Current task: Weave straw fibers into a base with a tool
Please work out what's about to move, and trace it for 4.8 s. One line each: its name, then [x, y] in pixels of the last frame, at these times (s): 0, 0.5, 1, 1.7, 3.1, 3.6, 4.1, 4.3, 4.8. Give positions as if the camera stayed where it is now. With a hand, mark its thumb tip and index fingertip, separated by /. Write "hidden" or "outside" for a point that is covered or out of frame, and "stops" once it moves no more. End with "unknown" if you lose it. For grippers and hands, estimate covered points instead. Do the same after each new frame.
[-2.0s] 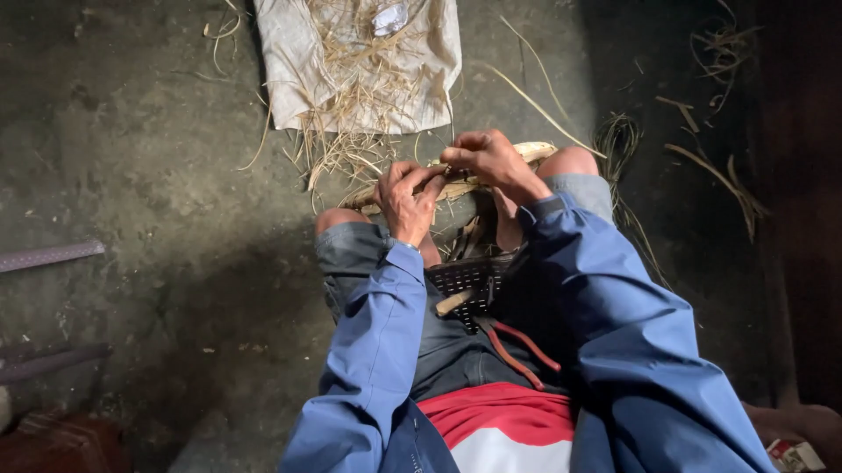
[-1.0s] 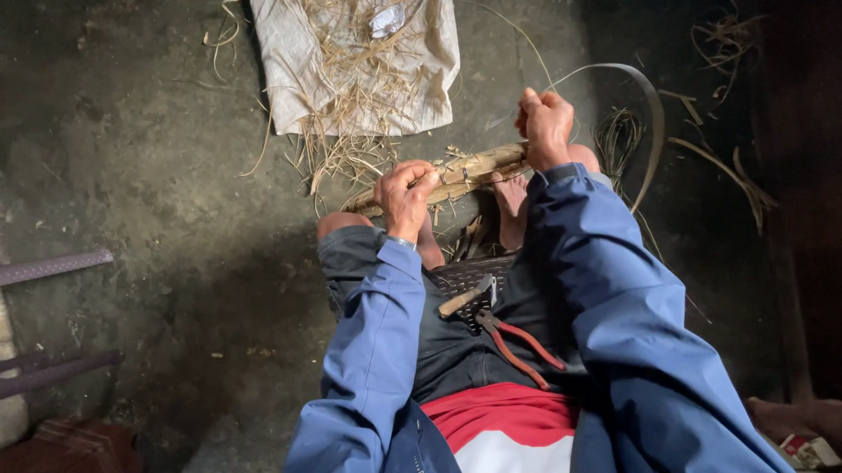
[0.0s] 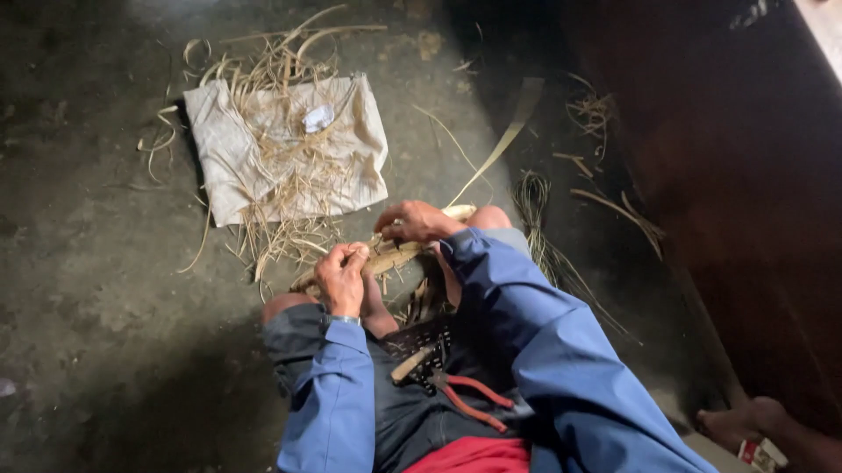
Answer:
round woven bamboo tray: [387, 252] [382, 252] [385, 249] [381, 249] [390, 243] [382, 244] [388, 237] stops
long thin straw strip: [503, 142] [462, 193] [466, 190] [463, 183] [404, 168] stops
left hand: [367, 247]/[361, 249] [383, 256]/[375, 244] [383, 254]/[374, 242] [382, 260]/[368, 235] [371, 259]/[361, 238] [364, 254]/[380, 248] [358, 245]/[387, 244] [355, 243]/[391, 239] [360, 241]/[392, 239]
right hand: [383, 235]/[378, 232] [380, 236]/[380, 227] [378, 237]/[378, 229] [380, 230]/[383, 226] [434, 216]/[420, 211] [433, 221]/[423, 221] [427, 315]/[408, 306] [431, 338]/[426, 333] [445, 353]/[449, 345]

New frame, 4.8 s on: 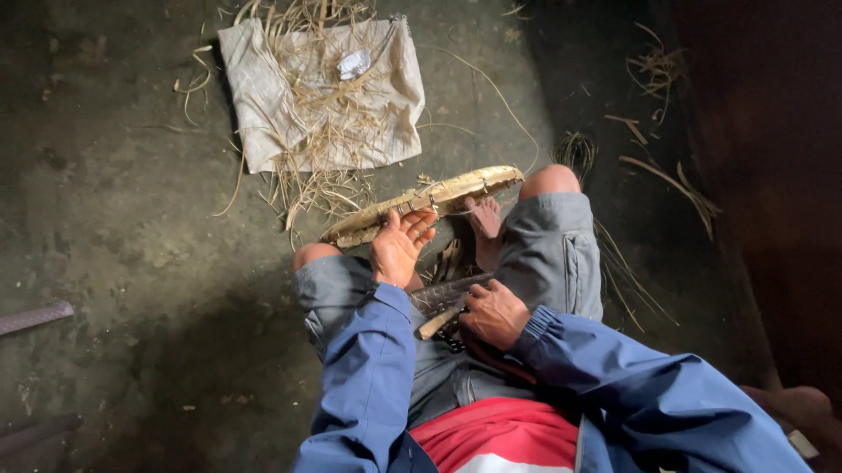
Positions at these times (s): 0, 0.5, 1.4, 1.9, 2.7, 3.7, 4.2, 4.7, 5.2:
round woven bamboo tray: [421, 201] [422, 202] [417, 211] [417, 212] [402, 217] [399, 219] [404, 217] [408, 216] [415, 210]
left hand: [390, 210]/[424, 209] [393, 209]/[421, 213] [400, 212]/[422, 214] [401, 213]/[423, 216] [398, 215]/[418, 219] [407, 216]/[419, 224] stops
right hand: [469, 330]/[474, 322] [478, 319]/[481, 318] [480, 329]/[490, 328] [476, 339]/[487, 340] [457, 212]/[458, 203] [459, 194]/[460, 206] [448, 204]/[453, 212] [439, 209]/[442, 220] [443, 208]/[444, 202]

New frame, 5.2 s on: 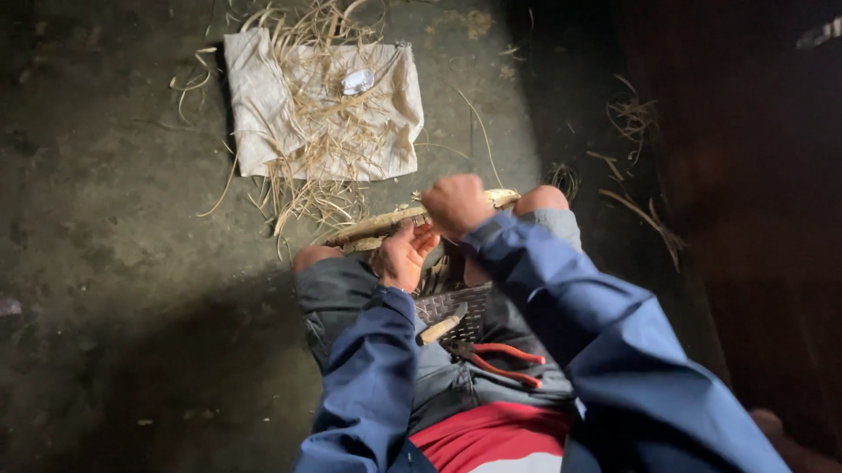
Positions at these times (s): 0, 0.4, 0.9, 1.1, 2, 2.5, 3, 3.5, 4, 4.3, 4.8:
round woven bamboo tray: [413, 217] [408, 220] [414, 219] [418, 219] [413, 223] [414, 223] [415, 219] [441, 217] stops
white and purple pen-like awl: hidden hidden [418, 186] [450, 213] [455, 188] [460, 197] [469, 180] hidden hidden hidden hidden
left hand: [412, 220]/[423, 225] [411, 223]/[423, 227] [413, 220]/[432, 229] [415, 222]/[433, 229] [413, 224]/[431, 229] [419, 225]/[433, 227] [413, 219]/[425, 227] [433, 221]/[431, 222] [435, 221]/[444, 213] stops
right hand: [440, 218]/[442, 212] [410, 220]/[412, 211] [413, 200]/[421, 201] [451, 219]/[452, 208] [437, 196]/[447, 197] [451, 206]/[456, 199] [438, 189]/[448, 188] [497, 317]/[504, 320] [478, 340]/[491, 330] [490, 330]/[500, 331] [491, 321]/[498, 323]

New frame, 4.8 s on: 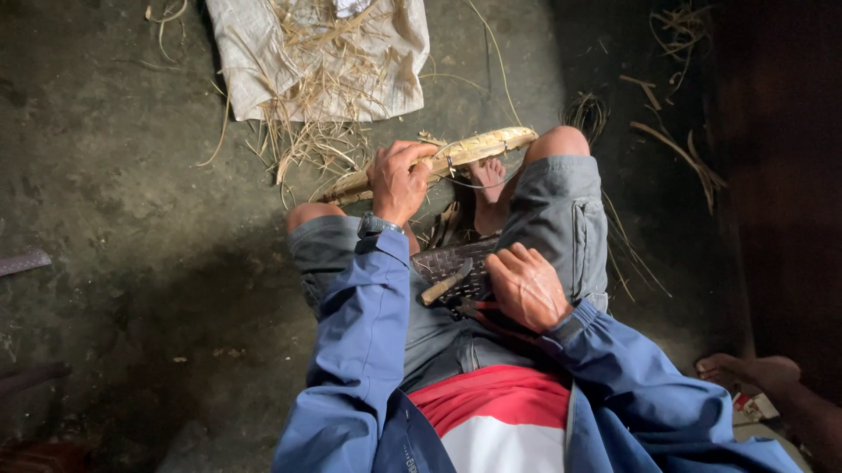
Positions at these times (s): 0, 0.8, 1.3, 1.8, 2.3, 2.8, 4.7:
round woven bamboo tray: [437, 158] [431, 162] [433, 163] [435, 163] [434, 170] [425, 179] [393, 179]
long thin straw strip: [455, 78] [455, 78] [455, 78] [455, 78] [455, 78] [450, 82] [661, 162]
left hand: [426, 164]/[436, 153] [422, 167]/[436, 155] [423, 170]/[437, 156] [425, 167]/[439, 155] [425, 169]/[438, 159] [416, 174]/[425, 155] [420, 224]/[420, 221]
right hand: [485, 274]/[494, 276] [489, 275]/[501, 277] [489, 268]/[502, 274] [469, 304]/[492, 274] [487, 285]/[493, 275] [450, 157]/[445, 150] unknown

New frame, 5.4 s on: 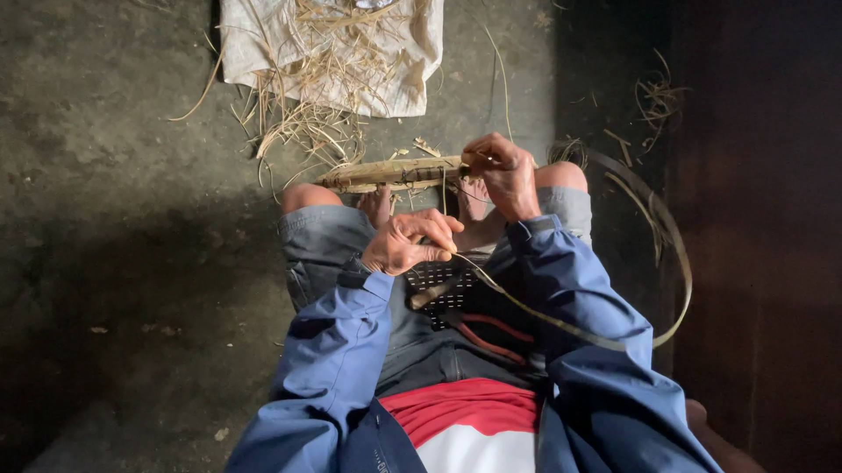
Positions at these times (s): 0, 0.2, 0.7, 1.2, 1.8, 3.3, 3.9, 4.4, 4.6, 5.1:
long thin straw strip: [645, 342] [632, 371] [627, 377] [628, 376] [471, 411] [488, 405] [484, 410] [451, 413] [437, 431] [365, 389]
left hand: [452, 259]/[452, 250] [451, 257]/[452, 247] [451, 256]/[451, 247] [452, 256]/[452, 246] [436, 169]/[440, 191] [464, 192]/[464, 200] [451, 194]/[453, 202] [443, 193]/[458, 196] [444, 194]/[459, 190] [443, 202]/[449, 206]
right hand: [461, 159]/[467, 156] [462, 159]/[463, 154] [456, 161]/[459, 157] [459, 159]/[461, 154] [457, 170]/[454, 164] [467, 186]/[462, 188] [457, 184]/[457, 181] [457, 178]/[458, 175] [462, 173]/[461, 170] [474, 169]/[473, 162]

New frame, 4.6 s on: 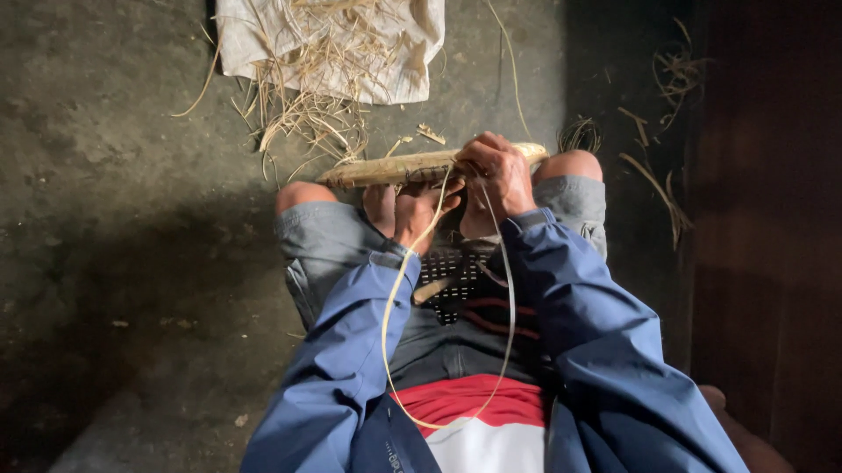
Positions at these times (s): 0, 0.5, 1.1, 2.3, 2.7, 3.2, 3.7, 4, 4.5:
round woven bamboo tray: [429, 167] [430, 161] [436, 157] [464, 158] [457, 157] [464, 153] stops
long thin straw strip: [441, 427] [370, 385] [453, 194] [453, 198] [504, 305] [497, 284] [471, 196] [463, 185] [463, 173]
left hand: [444, 186]/[460, 182] [445, 193]/[452, 197] [452, 219]/[448, 218] [464, 182]/[466, 177] [463, 184]/[464, 175] [468, 181]/[469, 174] [468, 181]/[467, 174] [470, 178]/[468, 172] [469, 173]/[471, 168]
right hand: [461, 164]/[459, 162] [473, 160]/[472, 153] [456, 182]/[459, 178] [459, 195]/[467, 198] [462, 175]/[467, 187] [449, 167]/[453, 174] [459, 172]/[464, 179] [464, 196]/[457, 197] [461, 178]/[456, 185]

